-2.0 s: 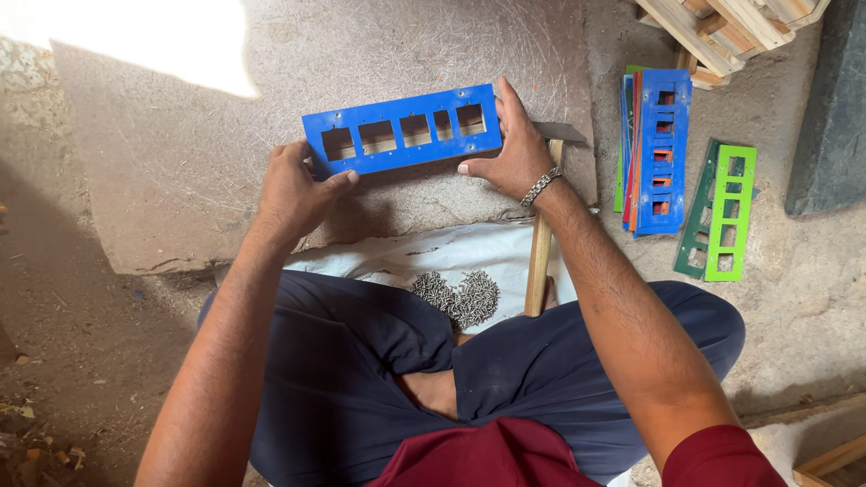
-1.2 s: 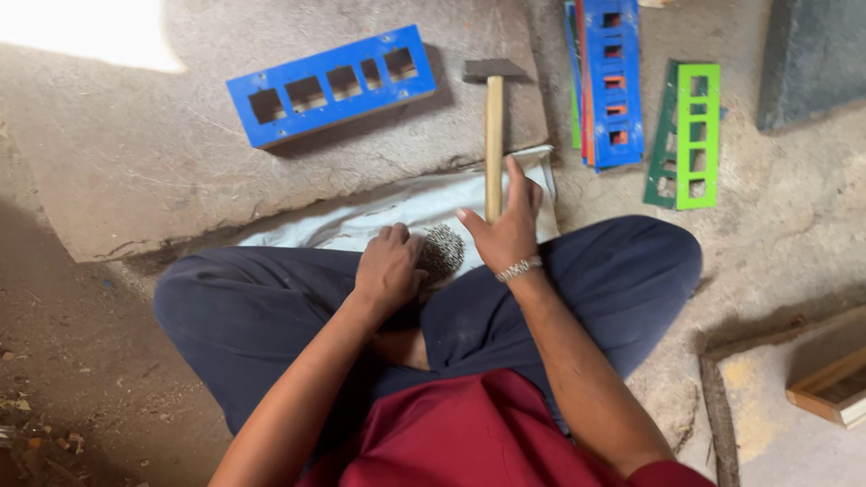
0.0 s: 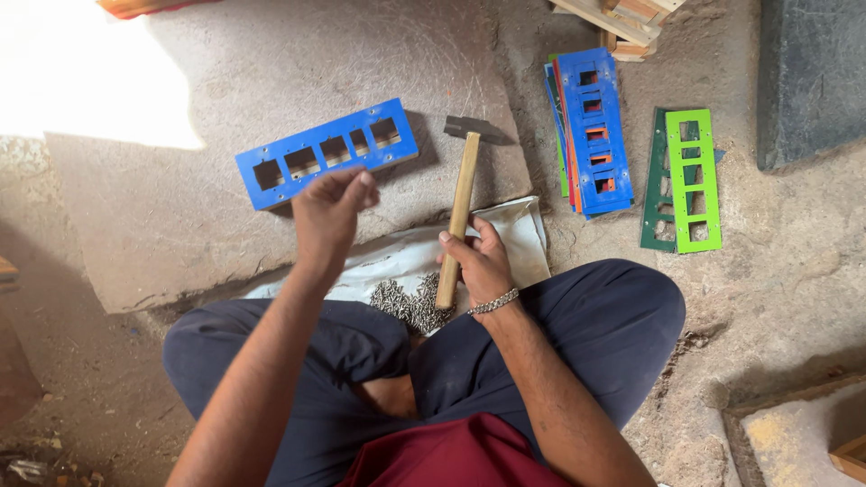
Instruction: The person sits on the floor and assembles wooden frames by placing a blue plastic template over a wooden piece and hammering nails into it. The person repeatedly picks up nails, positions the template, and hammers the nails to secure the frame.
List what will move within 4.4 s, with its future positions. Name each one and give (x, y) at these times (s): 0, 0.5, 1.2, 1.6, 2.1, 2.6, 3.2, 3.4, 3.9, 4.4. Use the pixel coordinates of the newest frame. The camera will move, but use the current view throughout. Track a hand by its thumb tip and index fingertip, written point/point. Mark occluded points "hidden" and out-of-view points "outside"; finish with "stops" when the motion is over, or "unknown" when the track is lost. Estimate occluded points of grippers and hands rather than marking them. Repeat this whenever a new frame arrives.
wooden frame with blue plastic template: (326, 153) (326, 153) (326, 153) (326, 153) (327, 164) (328, 165) (330, 168) stops
hammer with wooden handle: (463, 203) (467, 184) (444, 167) (420, 173) (356, 132) (367, 143) (341, 134) outside (265, 93) (375, 176)
left hand: (366, 178)/(370, 180) (358, 116)/(363, 106) (382, 121)/(384, 115) (386, 122)/(387, 116) (384, 126)/(356, 95) (385, 128)/(355, 102) (384, 132)/(351, 96) (372, 131)/(349, 90) (374, 134)/(354, 98) (377, 129)/(357, 91)
right hand: (443, 237)/(456, 218) (443, 243)/(454, 222) (486, 216)/(475, 221) (462, 241)/(480, 194) (440, 222)/(449, 166) (445, 226)/(450, 172) (441, 217)/(451, 162) (484, 170)/(509, 114) (442, 202)/(448, 154) (466, 239)/(489, 189)

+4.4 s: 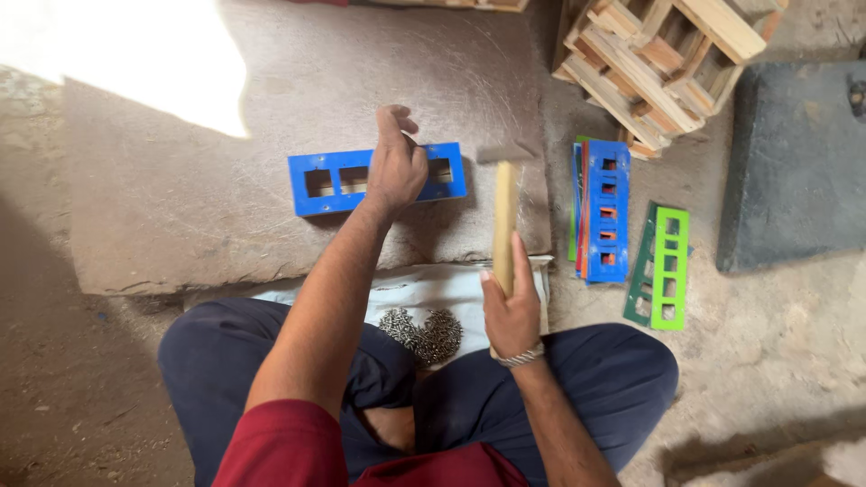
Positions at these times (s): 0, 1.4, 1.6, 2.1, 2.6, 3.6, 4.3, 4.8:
wooden frame with blue plastic template: (377, 179) (398, 174) stops
hammer with wooden handle: (505, 216) (510, 238) (511, 239) (515, 243) (520, 250) (443, 224) (399, 185) (400, 187)
left hand: (415, 148)/(407, 107) (438, 339)/(444, 323) (430, 338)/(429, 333) (429, 309)/(429, 292) (338, 153)/(342, 149) (356, 147)/(359, 148) (351, 149)/(323, 121) (351, 149)/(320, 123)
right hand: (485, 272)/(519, 232) (502, 255)/(507, 231) (501, 256)/(505, 235) (505, 259)/(510, 238) (511, 266)/(513, 246) (449, 292)/(468, 243) (418, 248)/(422, 195) (418, 251)/(420, 195)

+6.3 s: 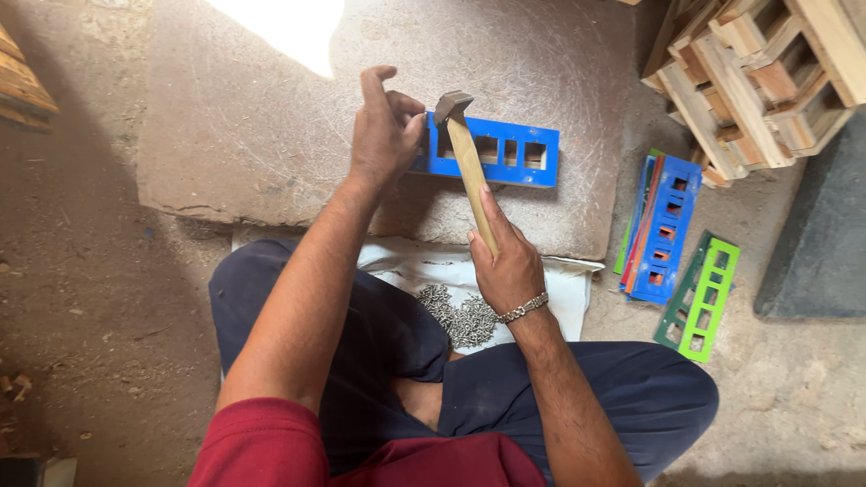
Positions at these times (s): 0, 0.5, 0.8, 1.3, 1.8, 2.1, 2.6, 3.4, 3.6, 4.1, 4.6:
hammer with wooden handle: (470, 168) (504, 144) (510, 109) (494, 228) (476, 273) (473, 274) (471, 281) stops
left hand: (414, 117)/(391, 74) (396, 103)/(385, 70) (397, 103)/(386, 72) (396, 107)/(383, 55) (45, 452)/outside outside outside outside outside outside outside
right hand: (470, 233)/(485, 177) (477, 203)/(496, 162) (483, 208)/(519, 168) (477, 292)/(512, 244) (468, 306)/(478, 259) (464, 307)/(473, 261) (463, 309)/(474, 265) (456, 318)/(465, 269) (456, 314)/(455, 279) (457, 308)/(457, 306) (459, 306)/(453, 296)

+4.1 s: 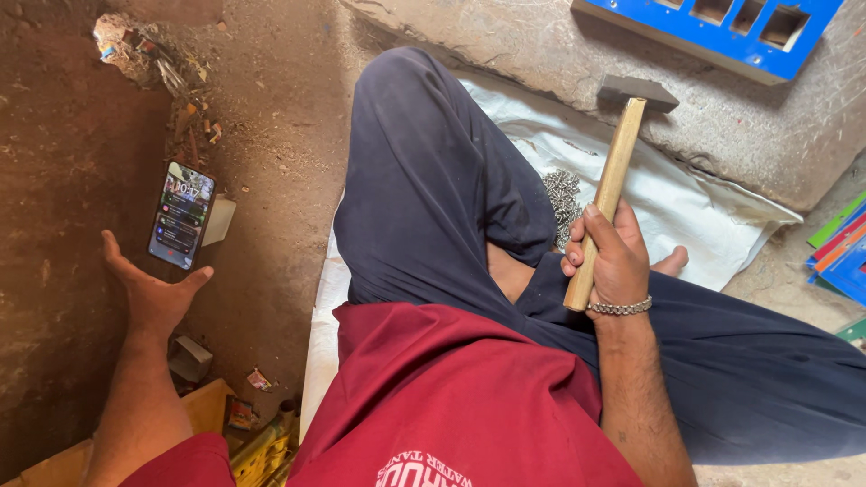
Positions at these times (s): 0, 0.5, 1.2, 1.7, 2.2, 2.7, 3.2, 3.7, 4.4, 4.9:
wooden frame with blue plastic template: (704, 20) (704, 20) outside outside (641, 5) (640, 3) (634, 9) outside (636, 3) outside
hammer with wooden handle: (612, 187) (613, 185) (667, 193) (666, 193) (674, 189) (674, 203) (716, 125) (723, 73) (726, 192) (708, 149)
left hand: (210, 267)/(102, 231) (220, 253)/(106, 217) outside (632, 36)/outside (631, 40)/(644, 4) outside (619, 54)/outside (621, 51)/outside (617, 62)/outside (557, 213)/(563, 211)
right hand: (590, 206)/(590, 206) (594, 205)/(590, 195) (645, 209)/(647, 201) (645, 202)/(645, 198) (658, 196)/(656, 193) (649, 216)/(651, 206) (657, 198)/(747, 156) (657, 163)/(724, 107) (669, 213)/(745, 190) (657, 174)/(733, 142)

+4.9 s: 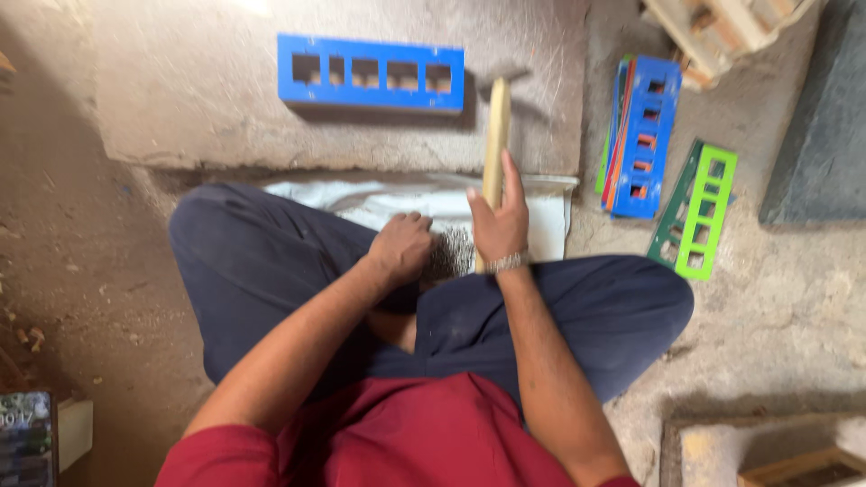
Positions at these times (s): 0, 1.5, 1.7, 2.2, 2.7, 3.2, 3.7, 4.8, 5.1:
hammer with wooden handle: (494, 160) (503, 201) (500, 189) (483, 114) (476, 111) (478, 116) (560, 81) (502, 121) (518, 182)
left hand: (423, 253)/(427, 248) (431, 64)/(435, 60) (436, 64)/(437, 66) (434, 63)/(427, 12) (436, 65)/outside (431, 65)/outside (415, 44)/outside (411, 49)/outside (456, 53)/(428, 8)
right hand: (471, 192)/(507, 148) (495, 220)/(493, 199) (481, 228)/(510, 196) (474, 180)/(502, 133) (473, 178)/(497, 130) (474, 179)/(499, 130) (506, 137)/(557, 87) (487, 185)/(519, 139) (497, 204)/(506, 184)

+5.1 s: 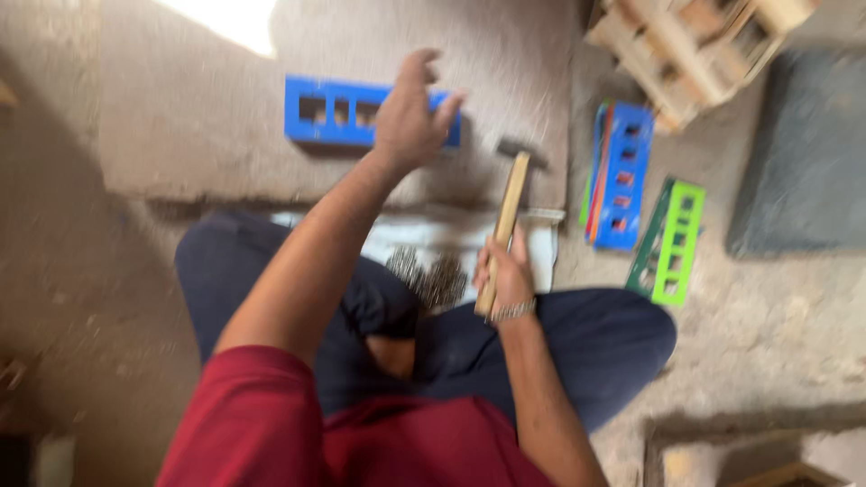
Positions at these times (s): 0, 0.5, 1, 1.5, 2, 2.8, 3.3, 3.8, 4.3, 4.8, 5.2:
hammer with wooden handle: (509, 216) (503, 212) (504, 212) (508, 217) (477, 200) (385, 132) (382, 117) (376, 126) (384, 121) (417, 17) (390, 81)
left hand: (455, 99)/(430, 59) (428, 284)/(428, 277) (420, 222)/(421, 209) (314, 75)/(322, 75) (328, 79)/(331, 94) (334, 89)/(320, 52) (331, 88)/(286, 39) (333, 87)/(284, 38) (331, 86)/(279, 36) (311, 88)/(271, 37) (310, 88)/(278, 40)
right hand: (490, 237)/(497, 217) (486, 231)/(498, 205) (485, 233)/(498, 206) (489, 238)/(505, 208) (456, 251)/(492, 202) (401, 201)/(409, 150) (397, 192)/(402, 141) (396, 194)/(396, 141) (401, 194)/(405, 141) (408, 141)/(436, 84) (405, 162)/(418, 113)

